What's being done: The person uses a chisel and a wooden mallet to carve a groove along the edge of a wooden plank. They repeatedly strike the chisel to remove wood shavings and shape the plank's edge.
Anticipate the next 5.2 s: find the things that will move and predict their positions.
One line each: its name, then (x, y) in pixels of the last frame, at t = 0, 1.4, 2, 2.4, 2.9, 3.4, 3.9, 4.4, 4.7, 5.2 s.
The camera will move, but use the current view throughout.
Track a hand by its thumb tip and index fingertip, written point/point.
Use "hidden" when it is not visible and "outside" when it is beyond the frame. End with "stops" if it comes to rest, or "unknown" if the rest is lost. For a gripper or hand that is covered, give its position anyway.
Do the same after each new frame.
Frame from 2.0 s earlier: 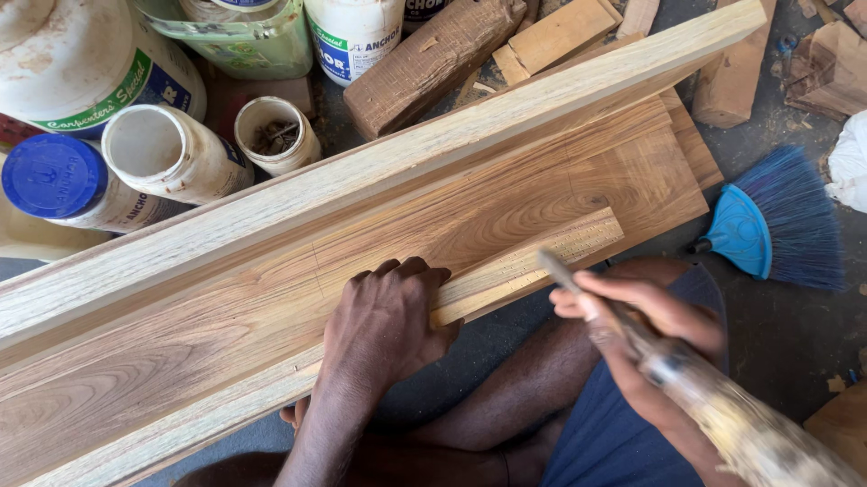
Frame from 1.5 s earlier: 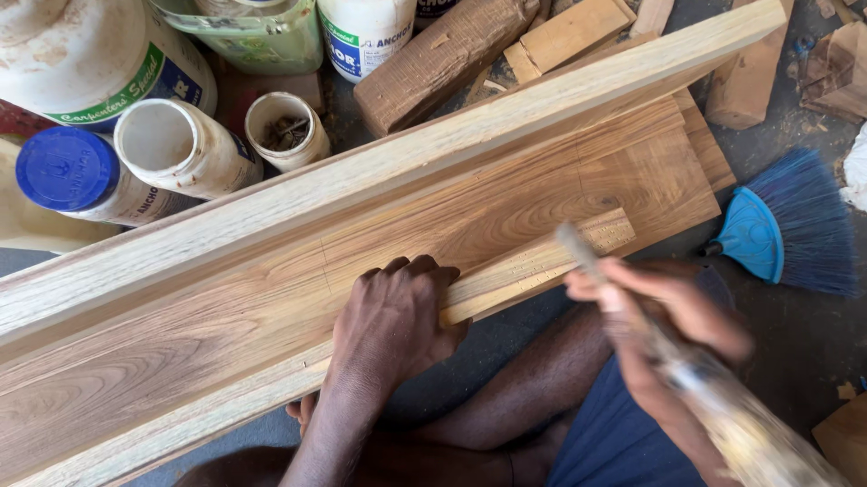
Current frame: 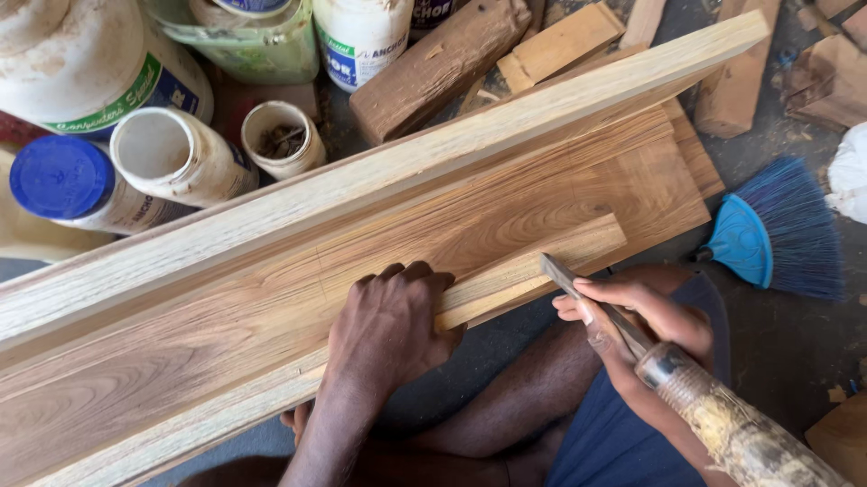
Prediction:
wooden-handled chisel: (671, 372) (678, 366) (729, 380) (686, 359) (686, 338) (719, 373) (693, 371) (729, 389) (703, 360) (738, 389)
left hand: (457, 322)/(442, 282) (455, 323)/(437, 284) (454, 325)/(439, 286) (454, 324)/(433, 285) (453, 325)/(433, 289) (456, 324)/(433, 283) (454, 323)/(428, 293) (453, 325)/(432, 281) stops
right hand: (586, 316)/(581, 276) (591, 314)/(587, 276) (641, 289)/(644, 257) (600, 293)/(604, 261) (593, 279)/(594, 249) (631, 291)/(634, 266) (603, 303)/(603, 269) (639, 301)/(647, 266) (617, 293)/(614, 266) (644, 284)/(651, 258)

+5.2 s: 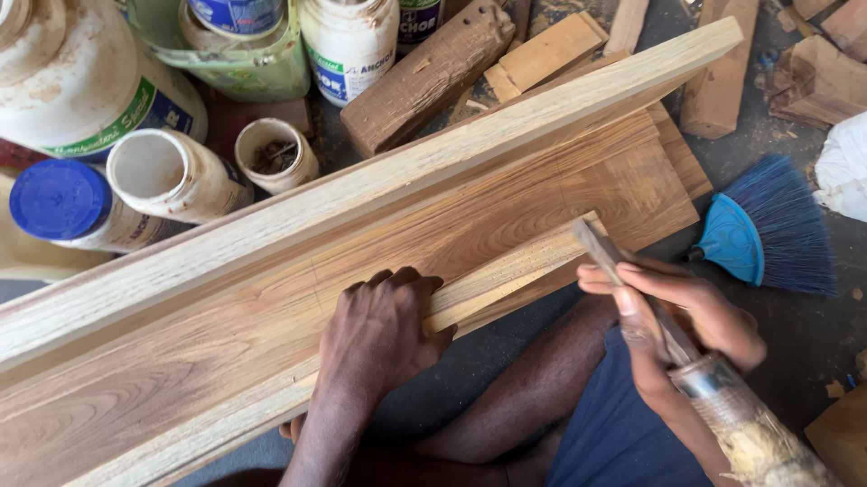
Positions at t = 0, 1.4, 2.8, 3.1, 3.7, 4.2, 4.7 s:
wooden-handled chisel: (710, 387) (687, 355) (711, 417) (725, 430) (707, 372) (737, 398) (664, 378)
narrow light wooden plank: (446, 304) (446, 310) (436, 312) (474, 295) (501, 297) (492, 295) (486, 296)
left hand: (448, 331)/(426, 294) (447, 331)/(423, 298) (412, 364)/(382, 334) (465, 337)/(430, 319) (477, 340)/(446, 272) (458, 335)/(436, 300) (459, 337)/(437, 300)
right hand: (621, 290)/(627, 266) (603, 273)/(606, 249) (665, 347)/(659, 325) (651, 351)/(658, 325) (608, 308)/(610, 289) (627, 302)/(590, 306) (595, 335)/(597, 310)

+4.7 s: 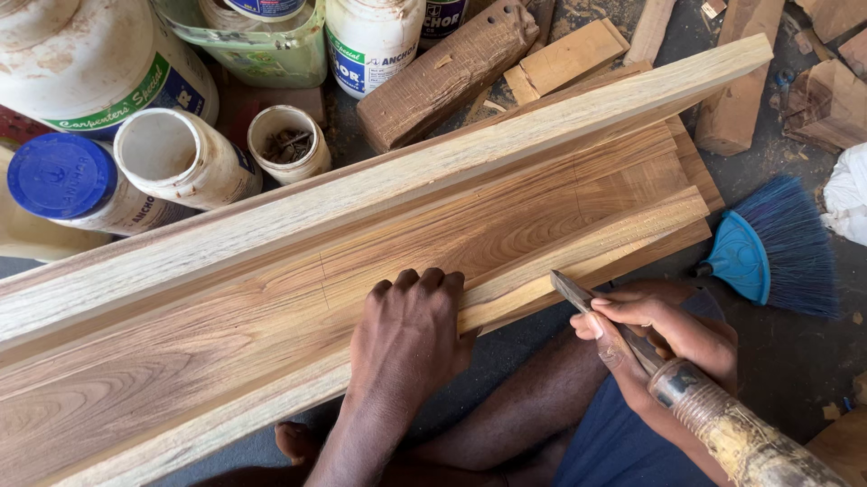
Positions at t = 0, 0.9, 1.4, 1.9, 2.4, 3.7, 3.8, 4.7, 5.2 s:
wooden-handled chisel: (683, 390) (689, 381) (707, 392) (687, 349) (705, 376) (686, 385) (707, 390) (742, 420) (688, 369)
right hand: (613, 342)/(613, 316) (597, 309)/(609, 278) (595, 305)/(606, 273) (595, 290)/(598, 260) (614, 303)/(628, 269) (610, 325)/(606, 298) (627, 323)/(627, 295) (619, 323)/(624, 285) (602, 302)/(603, 270)

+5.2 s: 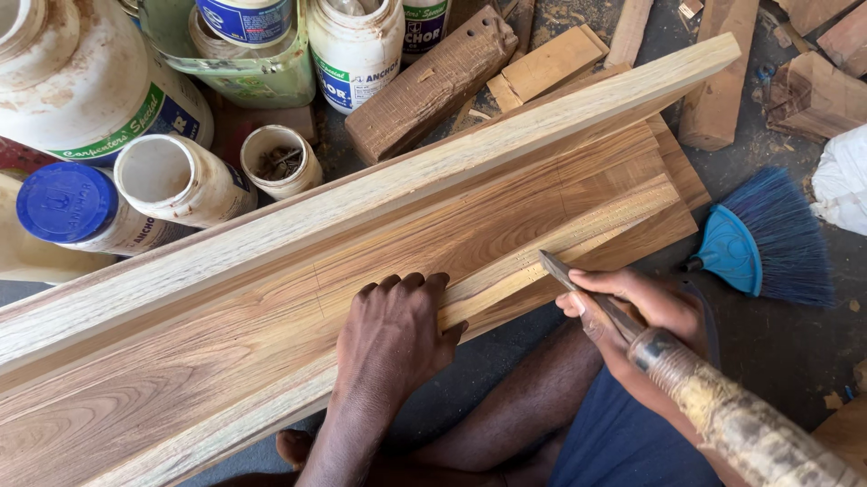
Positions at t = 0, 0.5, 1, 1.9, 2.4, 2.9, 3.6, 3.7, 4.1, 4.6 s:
wooden-handled chisel: (662, 357) (668, 355) (671, 356) (664, 340) (693, 390) (664, 360) (678, 369) (666, 361) (674, 352) (695, 365)
right hand: (580, 298)/(579, 267) (585, 296)/(584, 262) (599, 273)/(577, 265) (582, 290)/(575, 237) (613, 290)/(624, 264) (583, 309)/(579, 268) (594, 311)/(594, 274) (582, 310)/(579, 271) (588, 300)/(584, 263) (609, 276)/(614, 243)

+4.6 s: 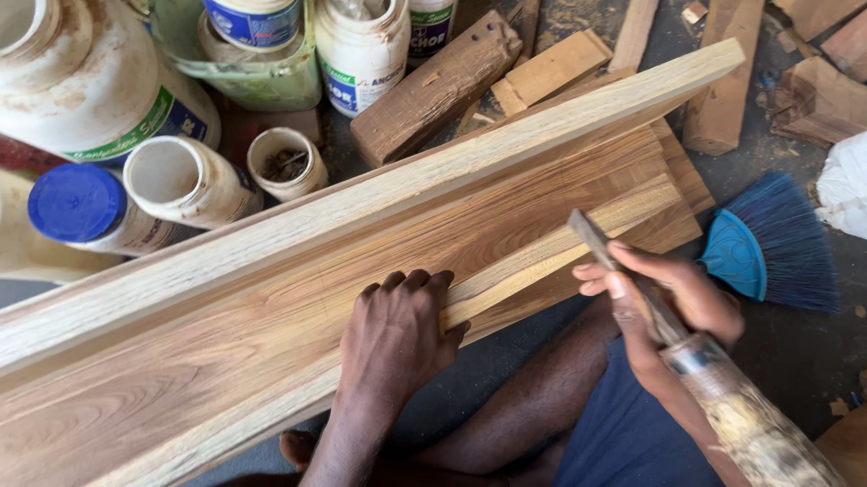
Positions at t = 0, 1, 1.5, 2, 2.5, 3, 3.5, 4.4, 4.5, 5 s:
wooden-handled chisel: (699, 365) (665, 339) (735, 396) (678, 356) (684, 343) (705, 354) (658, 332) (686, 355) (673, 356) (672, 354)
right hand: (612, 277)/(617, 244) (579, 289)/(577, 240) (644, 297)/(654, 263) (595, 304)/(590, 269) (603, 293)/(600, 261) (612, 268)/(622, 237) (578, 289)/(578, 254) (611, 292)/(610, 253) (584, 303)/(588, 250) (580, 299)/(580, 265)

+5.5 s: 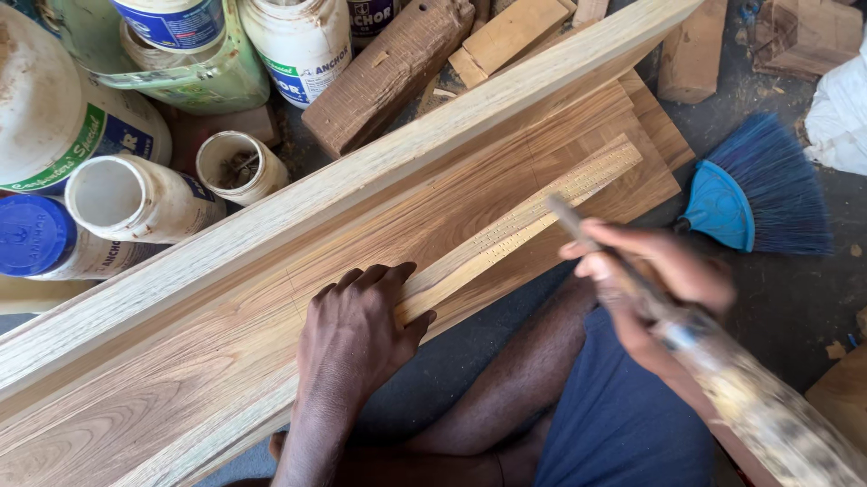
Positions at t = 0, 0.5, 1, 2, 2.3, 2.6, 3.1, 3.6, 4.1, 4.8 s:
wooden-handled chisel: (691, 335) (690, 336) (653, 301) (681, 333) (695, 345) (680, 325) (703, 329) (660, 301) (678, 305) (677, 297)
right hand: (594, 263)/(593, 220) (575, 274)/(570, 233) (568, 254)/(563, 218) (587, 260)/(583, 221) (607, 261)/(605, 228) (586, 257)/(586, 224) (609, 241)/(610, 210) (578, 267)/(565, 226) (585, 245)/(589, 211) (589, 233)/(586, 209)

